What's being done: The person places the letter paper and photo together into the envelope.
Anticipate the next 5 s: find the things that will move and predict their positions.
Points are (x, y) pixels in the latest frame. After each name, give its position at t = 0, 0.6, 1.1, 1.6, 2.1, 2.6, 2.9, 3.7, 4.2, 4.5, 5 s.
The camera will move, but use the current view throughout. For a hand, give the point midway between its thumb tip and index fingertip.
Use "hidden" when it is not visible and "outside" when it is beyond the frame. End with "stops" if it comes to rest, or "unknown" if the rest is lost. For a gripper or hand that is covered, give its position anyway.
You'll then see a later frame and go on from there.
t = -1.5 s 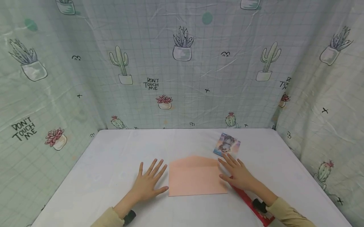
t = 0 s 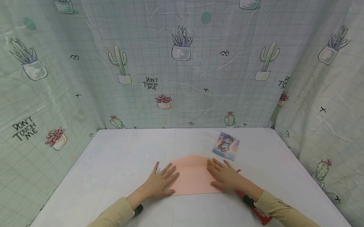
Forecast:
right hand: (208, 175) (209, 175) (208, 175) (209, 174) (215, 162) (228, 147) (231, 142) (232, 141) (232, 141) stops

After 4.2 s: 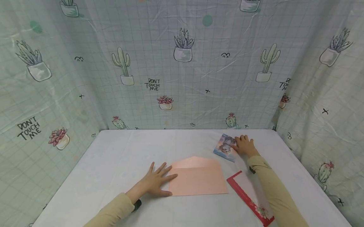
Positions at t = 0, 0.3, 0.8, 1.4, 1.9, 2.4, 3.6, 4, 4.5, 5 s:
cat photo: (226, 148) (226, 147) (226, 148) (225, 148) (226, 148) (226, 148) (234, 149) (234, 150) (232, 145) (225, 146)
right hand: (233, 142) (233, 144) (235, 144) (236, 146) (235, 144) (237, 141) (248, 147) (249, 147) (250, 143) (242, 144)

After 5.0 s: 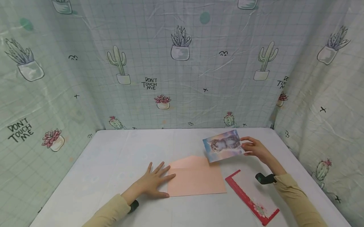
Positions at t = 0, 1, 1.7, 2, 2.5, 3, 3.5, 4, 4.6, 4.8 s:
cat photo: (224, 146) (222, 152) (217, 153) (214, 154) (211, 156) (208, 158) (206, 159) (202, 161) (198, 163) (197, 164)
right hand: (241, 143) (236, 147) (230, 146) (227, 147) (224, 148) (221, 149) (217, 150) (212, 151) (208, 153) (207, 154)

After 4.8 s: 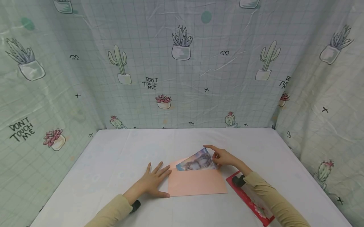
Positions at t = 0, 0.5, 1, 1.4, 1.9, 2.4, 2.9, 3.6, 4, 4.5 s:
right hand: (208, 154) (207, 155) (206, 156) (207, 155) (208, 155) (209, 156) (210, 159) (209, 163) (209, 165) (208, 168)

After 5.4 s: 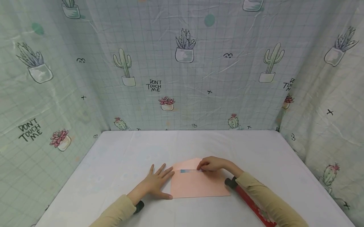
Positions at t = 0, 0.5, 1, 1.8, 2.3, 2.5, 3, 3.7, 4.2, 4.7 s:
right hand: (199, 169) (195, 167) (197, 167) (202, 167) (212, 167) (216, 167) (225, 169) (237, 176) (240, 178) (240, 178)

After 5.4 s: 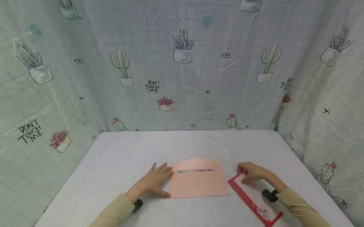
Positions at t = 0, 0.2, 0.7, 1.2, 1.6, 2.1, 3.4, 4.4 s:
red-bordered letter paper: (255, 199) (255, 199) (255, 199) (257, 199) (253, 194) (244, 187) (220, 173) (224, 154)
right hand: (238, 178) (239, 178) (239, 176) (240, 173) (242, 168) (243, 162) (235, 158) (243, 145)

